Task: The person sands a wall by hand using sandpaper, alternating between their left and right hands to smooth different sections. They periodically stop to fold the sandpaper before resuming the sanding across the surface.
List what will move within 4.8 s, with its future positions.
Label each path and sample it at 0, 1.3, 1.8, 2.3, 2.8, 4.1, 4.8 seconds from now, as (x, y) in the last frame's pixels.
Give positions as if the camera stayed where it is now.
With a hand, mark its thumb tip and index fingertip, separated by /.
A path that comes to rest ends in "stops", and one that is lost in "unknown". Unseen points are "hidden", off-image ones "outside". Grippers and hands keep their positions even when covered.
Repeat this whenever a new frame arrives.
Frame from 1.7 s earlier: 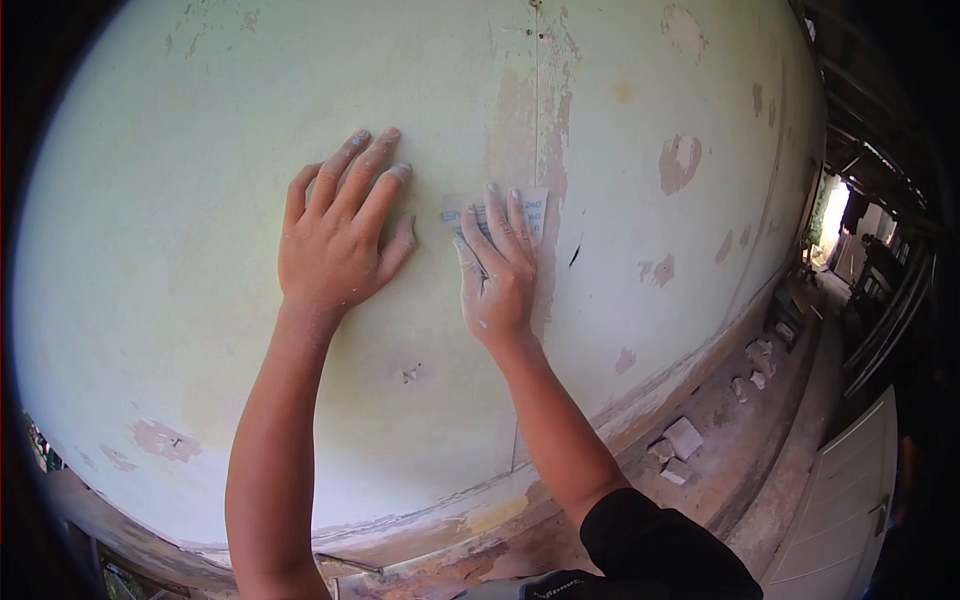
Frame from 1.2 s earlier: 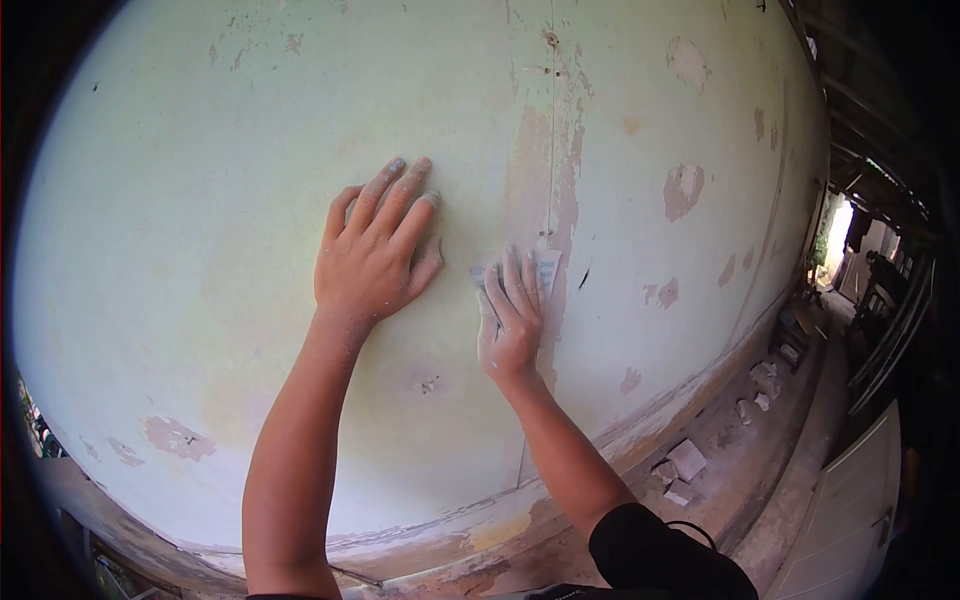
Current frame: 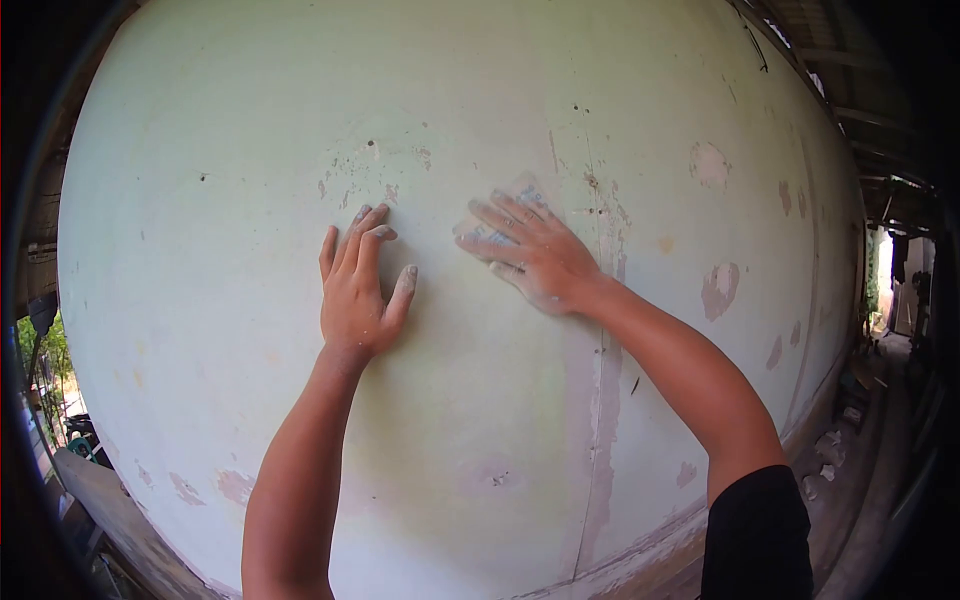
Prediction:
sheet of sandpaper with blue-printed backing: (502, 219) (458, 278) (449, 268) (488, 223) (512, 166) (456, 254) (580, 254)
left hand: (400, 271)/(389, 233) (356, 279)/(362, 226) (359, 280)/(362, 229) (358, 289)/(363, 238) (360, 291)/(363, 241) (343, 301)/(338, 246) (343, 309)/(339, 253)
right hand: (491, 266)/(459, 241) (445, 323)/(410, 295) (437, 320)/(403, 290) (471, 264)/(443, 224) (494, 188)/(478, 150) (450, 298)/(416, 260) (567, 280)/(552, 243)

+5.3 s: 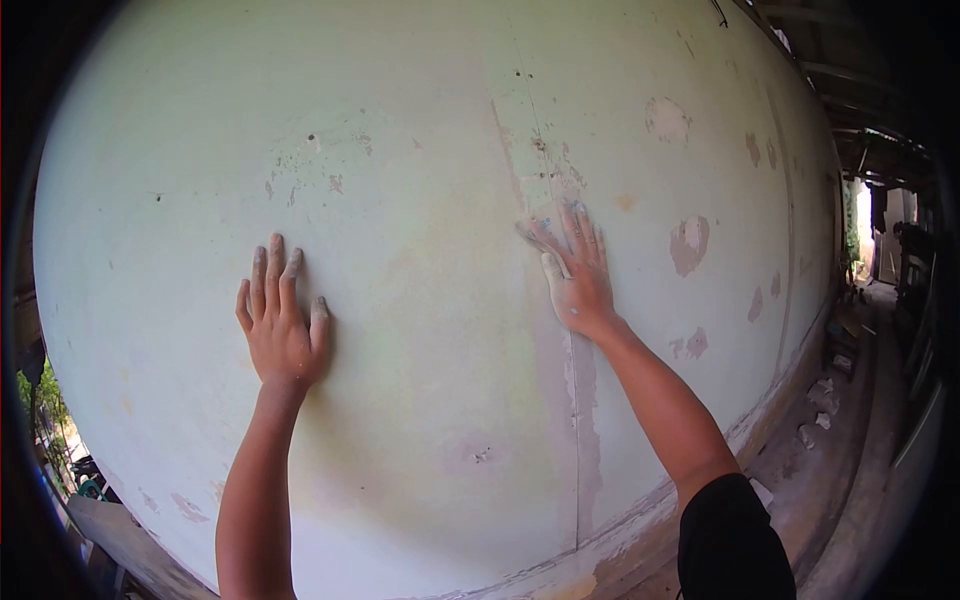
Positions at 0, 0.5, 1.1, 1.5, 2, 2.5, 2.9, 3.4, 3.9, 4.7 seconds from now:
sheet of sandpaper with blue-printed backing: (552, 228) (559, 253) (552, 185) (557, 217) (551, 195) (552, 201) (557, 232) (562, 208) (566, 206) (566, 246)
left hand: (307, 306)/(293, 253) (415, 274)/(416, 212) (417, 277)/(422, 218) (416, 279)/(422, 224) unknown
right hand: (542, 250)/(531, 218) (554, 269)/(537, 238) (546, 218)/(533, 177) (553, 245)/(542, 209) (543, 219)/(541, 187) (549, 235)/(541, 194) (566, 259)/(539, 224) (565, 238)/(541, 201) (571, 237)/(547, 202) (569, 286)/(548, 251)

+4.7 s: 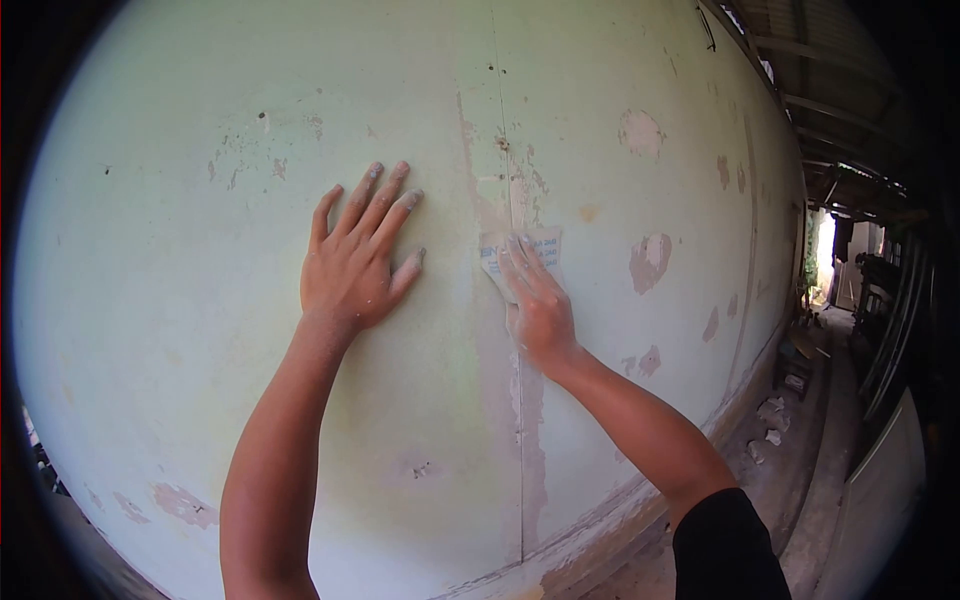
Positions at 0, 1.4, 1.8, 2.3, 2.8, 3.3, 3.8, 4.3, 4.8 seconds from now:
sheet of sandpaper with blue-printed backing: (521, 255) (520, 182) (511, 189) (501, 172) (500, 183) (500, 205) (492, 231) (481, 239) (475, 409)
right hand: (520, 298)/(501, 259) (517, 226)/(505, 182) (507, 233)/(488, 194) (489, 205)/(485, 176) (496, 216)/(485, 187) (503, 240)/(487, 214) (491, 263)/(479, 234) (492, 244)/(496, 246) (491, 410)/(477, 405)

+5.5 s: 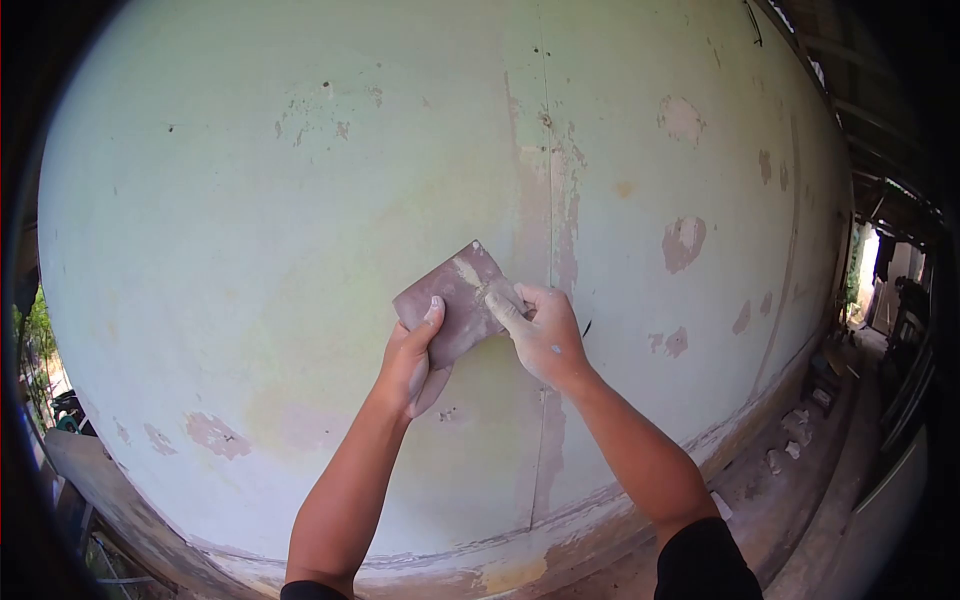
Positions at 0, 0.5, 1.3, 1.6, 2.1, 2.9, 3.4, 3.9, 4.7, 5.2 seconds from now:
sheet of sandpaper with blue-printed backing: (458, 301) (383, 167) (336, 124) (382, 165) (381, 151) (365, 181) (399, 207) (393, 242) (367, 225) (294, 165)
left hand: (438, 292)/(458, 285) (375, 205)/(412, 147) (345, 172)/(367, 114) (356, 212)/(398, 153) (404, 173)/(415, 116) (348, 212)/(378, 161) (382, 244)/(425, 196) (370, 278)/(414, 234) (339, 258)/(376, 210) (310, 212)/(320, 155)
right hand: (489, 297)/(501, 318) (485, 179)/(504, 131) (493, 184)/(505, 139) (495, 187)/(506, 143) (498, 191)/(507, 149) stops

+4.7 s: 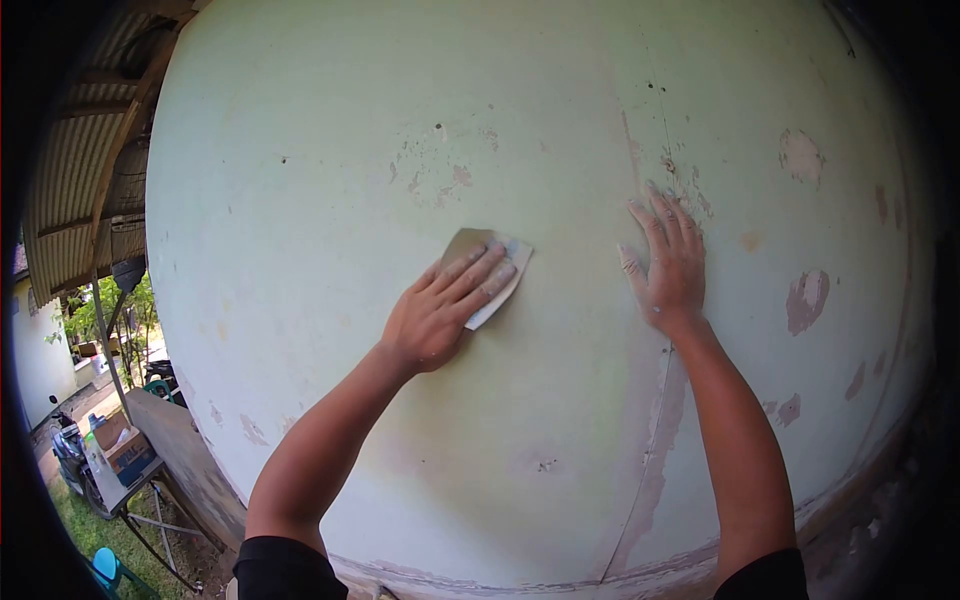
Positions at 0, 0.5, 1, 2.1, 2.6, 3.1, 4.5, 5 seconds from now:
sheet of sandpaper with blue-printed backing: (486, 273) (409, 207) (371, 210) (500, 289) (450, 227) (397, 183) (386, 174) (363, 182)
left hand: (456, 303)/(496, 259) (428, 255)/(436, 199) (404, 251)/(404, 200) (475, 311)/(502, 265) (432, 271)/(463, 219) (417, 237)/(427, 183) (410, 228)/(420, 179) (376, 232)/(386, 182)

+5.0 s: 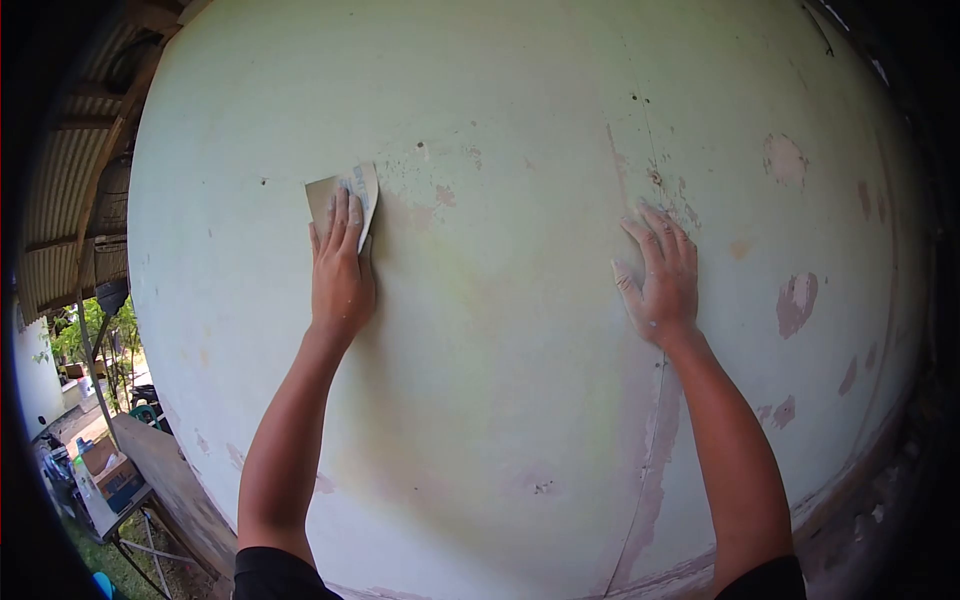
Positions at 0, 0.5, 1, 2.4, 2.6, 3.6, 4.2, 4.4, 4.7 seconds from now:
sheet of sandpaper with blue-printed backing: (343, 204) (407, 220) (436, 203) (520, 297) (427, 170) (420, 201) (527, 288) (398, 171) (531, 311)
left hand: (358, 256)/(368, 204) (403, 273)/(420, 219) (412, 244)/(425, 188) (476, 318)/(515, 280) (425, 236)/(445, 180) (417, 263)/(428, 209) (476, 301)/(504, 256) (404, 228)/(416, 176) (485, 323)/(521, 285)
right hand: (621, 263)/(629, 221) (621, 263)/(628, 220) (621, 263)/(628, 221) (622, 263)/(630, 222) (621, 265)/(630, 225) (625, 264)/(633, 225) (621, 263)/(629, 221) (618, 276)/(626, 216) (616, 285)/(624, 219)

